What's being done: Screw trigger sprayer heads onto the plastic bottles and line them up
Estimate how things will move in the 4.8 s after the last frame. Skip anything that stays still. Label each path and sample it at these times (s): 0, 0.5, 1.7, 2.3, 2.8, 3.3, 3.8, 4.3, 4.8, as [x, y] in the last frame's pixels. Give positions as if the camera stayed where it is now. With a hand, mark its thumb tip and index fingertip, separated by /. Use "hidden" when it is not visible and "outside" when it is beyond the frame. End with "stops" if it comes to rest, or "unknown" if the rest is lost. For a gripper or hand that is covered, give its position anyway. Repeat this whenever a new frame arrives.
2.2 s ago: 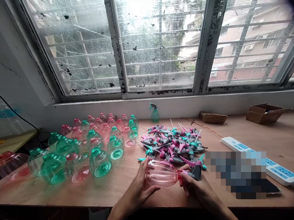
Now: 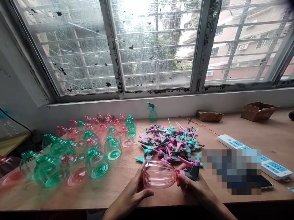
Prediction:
left hand: [154, 191]/[148, 159] [153, 191]/[146, 159] [154, 192]/[145, 157] [156, 198]/[146, 158] [154, 192]/[148, 159] [154, 195]/[146, 158] [154, 191]/[148, 159] [153, 191]/[149, 159] [154, 188]/[147, 159]

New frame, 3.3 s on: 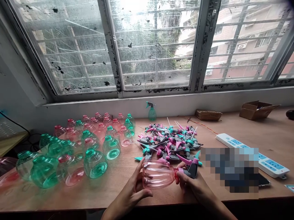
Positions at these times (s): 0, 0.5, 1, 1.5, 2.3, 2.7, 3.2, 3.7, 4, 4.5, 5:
left hand: [153, 194]/[145, 157] [153, 190]/[147, 158] [152, 190]/[147, 158] [152, 187]/[146, 158] [151, 187]/[143, 157] [153, 190]/[144, 157] [152, 185]/[146, 157] [151, 184]/[145, 156] [152, 190]/[144, 157] [151, 186]/[144, 157] [153, 189]/[147, 159]

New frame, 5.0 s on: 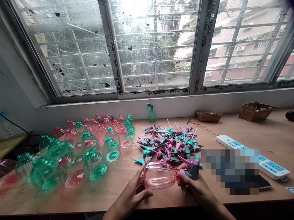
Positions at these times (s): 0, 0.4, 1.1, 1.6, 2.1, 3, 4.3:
left hand: [153, 192]/[147, 161] [149, 188]/[150, 166] [151, 190]/[144, 160] [151, 188]/[144, 159] [154, 199]/[144, 159] [153, 193]/[146, 160] [151, 188]/[144, 159]

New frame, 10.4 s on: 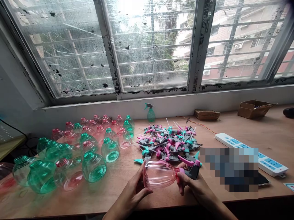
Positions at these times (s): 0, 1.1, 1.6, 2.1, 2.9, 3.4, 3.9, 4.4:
left hand: [152, 190]/[147, 160] [151, 189]/[146, 161] [151, 188]/[148, 163] [153, 192]/[144, 159] [151, 189]/[147, 161] [151, 187]/[151, 164] [153, 190]/[152, 166] [151, 191]/[145, 161]

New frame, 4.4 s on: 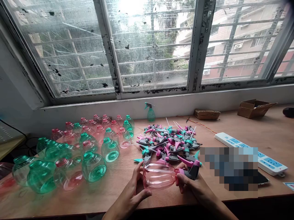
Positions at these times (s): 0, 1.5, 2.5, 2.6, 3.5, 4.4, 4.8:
left hand: [151, 190]/[145, 161] [153, 191]/[148, 160] [152, 193]/[145, 161] [153, 194]/[143, 160] [154, 198]/[144, 160] [155, 196]/[146, 159] [154, 191]/[147, 159]

